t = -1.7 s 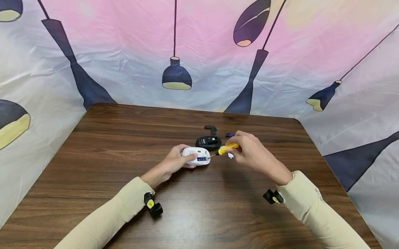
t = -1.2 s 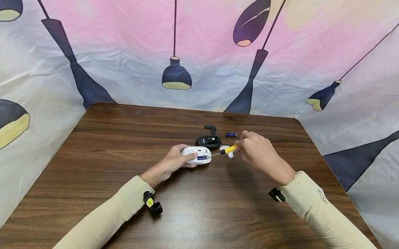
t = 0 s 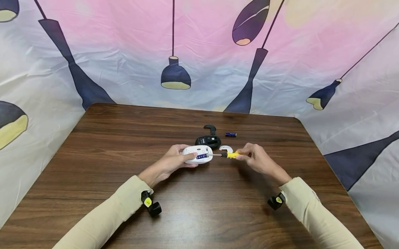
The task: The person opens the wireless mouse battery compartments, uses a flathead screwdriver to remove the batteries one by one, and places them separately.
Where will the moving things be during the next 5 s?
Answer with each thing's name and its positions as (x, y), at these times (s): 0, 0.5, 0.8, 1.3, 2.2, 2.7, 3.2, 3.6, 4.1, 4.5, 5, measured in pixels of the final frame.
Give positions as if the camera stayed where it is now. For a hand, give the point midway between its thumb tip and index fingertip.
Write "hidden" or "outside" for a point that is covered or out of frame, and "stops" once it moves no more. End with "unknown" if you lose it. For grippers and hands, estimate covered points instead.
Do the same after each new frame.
yellow-handled flathead screwdriver: (228, 155) (227, 156) (225, 157) (229, 154) (228, 157) (225, 158) (227, 154) (235, 142) (245, 140) (250, 140) (251, 142)
right hand: (232, 155) (229, 156) (227, 157) (233, 154) (229, 157) (226, 159) (229, 156) (237, 149) (243, 148) (248, 149) (247, 151)

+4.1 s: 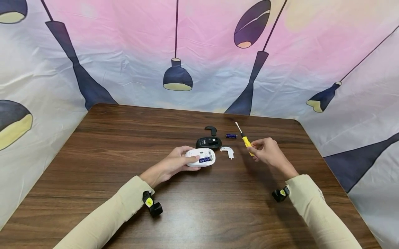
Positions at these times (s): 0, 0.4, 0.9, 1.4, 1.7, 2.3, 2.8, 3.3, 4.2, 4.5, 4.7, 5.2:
right hand: (244, 149) (248, 150) (248, 152) (248, 153) (250, 150) (236, 149) (221, 149) (207, 154) (205, 157) (206, 156) (207, 156) (211, 154)

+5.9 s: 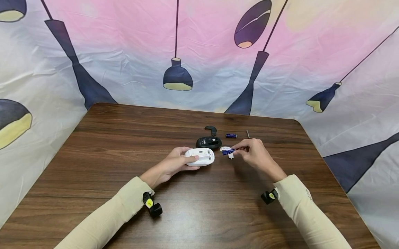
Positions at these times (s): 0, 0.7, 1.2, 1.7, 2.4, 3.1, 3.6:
blue AA battery: (228, 151) (237, 153) stops
right hand: (228, 151) (237, 152) (240, 153) stops

